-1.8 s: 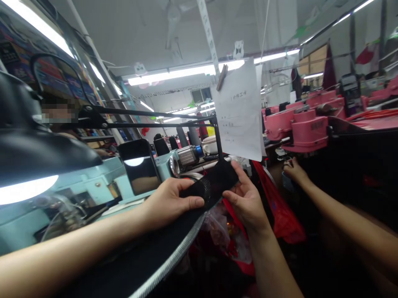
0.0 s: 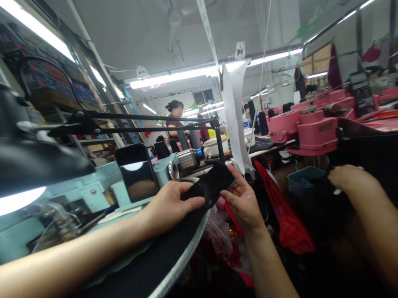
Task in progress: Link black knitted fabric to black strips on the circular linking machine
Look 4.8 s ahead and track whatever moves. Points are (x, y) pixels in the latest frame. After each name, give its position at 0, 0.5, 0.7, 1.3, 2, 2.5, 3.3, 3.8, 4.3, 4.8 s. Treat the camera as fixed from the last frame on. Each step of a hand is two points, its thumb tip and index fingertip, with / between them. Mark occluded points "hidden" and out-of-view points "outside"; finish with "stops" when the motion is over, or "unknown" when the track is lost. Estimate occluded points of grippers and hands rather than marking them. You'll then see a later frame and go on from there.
black knitted strip: (167, 248) (170, 267) (178, 258) outside stops
left hand: (208, 201)/(203, 207) (199, 193)/(199, 180) (187, 186)/(193, 166) unknown
right hand: (221, 193)/(229, 166) (190, 244)/(190, 228) outside unknown

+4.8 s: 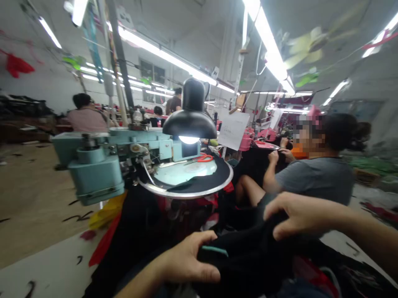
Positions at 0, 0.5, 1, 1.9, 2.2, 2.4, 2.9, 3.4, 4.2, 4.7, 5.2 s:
black knitted fabric panel: (246, 257) (182, 239) (169, 245) (163, 248) (162, 250) (163, 250) (163, 253) (163, 235) (161, 231) (157, 225) (158, 227)
left hand: (216, 271)/(217, 254) (157, 223)/(163, 219) (148, 225)/(144, 237) (162, 218)/(162, 220) (164, 219)/(165, 220) (161, 224)/(161, 223) (163, 227)/(169, 222) (164, 209)/(167, 210) (165, 205)/(167, 210) (156, 200)/(162, 198) (158, 203)/(165, 197)
right hand: (272, 228)/(274, 226) (211, 225)/(209, 231) (197, 238)/(186, 229) (168, 224)/(167, 221) (170, 228)/(171, 215) (173, 228)/(168, 219) (175, 236)/(169, 218) (169, 216)/(165, 209) (171, 210)/(167, 205) (171, 209)/(170, 204) (172, 208)/(171, 204)

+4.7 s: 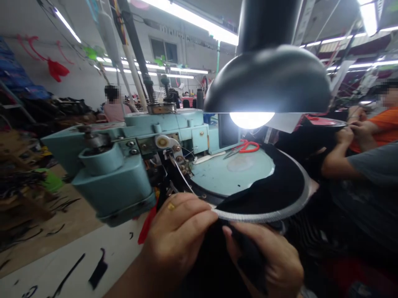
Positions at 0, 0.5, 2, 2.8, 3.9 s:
black knitted fabric panel: (216, 265) (219, 270) (230, 267) (234, 263) (233, 262)
left hand: (205, 219)/(217, 220) (211, 226)/(221, 217) (212, 229)/(224, 218) (218, 225)/(229, 219) (222, 227)/(232, 220)
right hand: (231, 234)/(230, 229) (232, 233)/(233, 231) (242, 236)/(243, 231) (252, 243)/(244, 233) (254, 244)/(245, 235)

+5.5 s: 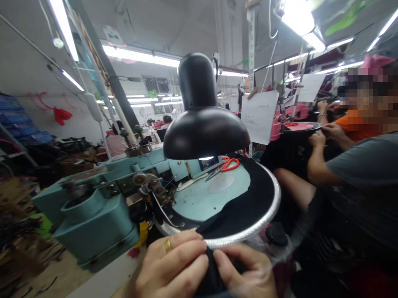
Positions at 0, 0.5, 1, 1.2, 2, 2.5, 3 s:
black knitted fabric panel: (213, 280) (208, 292) (208, 293) (207, 294) (242, 297) (225, 246) (229, 236)
left hand: (195, 272)/(207, 262) (194, 272)/(204, 268) (194, 270)/(203, 269) (198, 259)/(207, 262) (253, 222)/(258, 217) (242, 226)/(247, 216) (243, 223)/(248, 215)
right hand: (214, 249)/(210, 255) (218, 260)/(212, 260) (217, 257)/(211, 261) (221, 254)/(217, 257) unknown

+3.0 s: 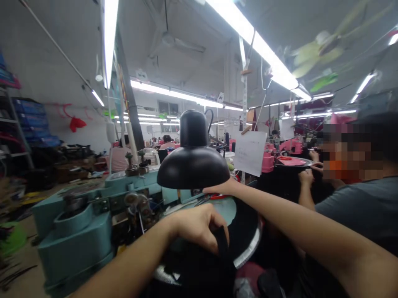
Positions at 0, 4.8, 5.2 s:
black knitted fabric panel: (205, 273) (212, 254) (211, 261)
left hand: (221, 260)/(228, 252) (223, 246)/(220, 239) (222, 246)/(221, 238)
right hand: (204, 191)/(206, 176) (289, 226)/(282, 219) (218, 187)/(205, 182)

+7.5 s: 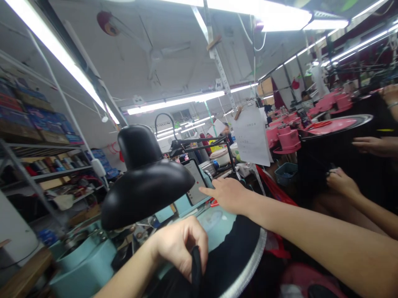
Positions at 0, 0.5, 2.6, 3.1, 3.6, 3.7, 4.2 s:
black knitted fabric panel: (195, 281) (195, 284) (190, 248) outside outside outside outside
left hand: (196, 284)/(202, 274) (197, 287)/(203, 275) (195, 279)/(198, 275) outside/(213, 274) outside outside outside/(222, 274)
right hand: (216, 196)/(200, 189) (216, 197)/(200, 190) (213, 166)/(197, 160) outside outside outside outside

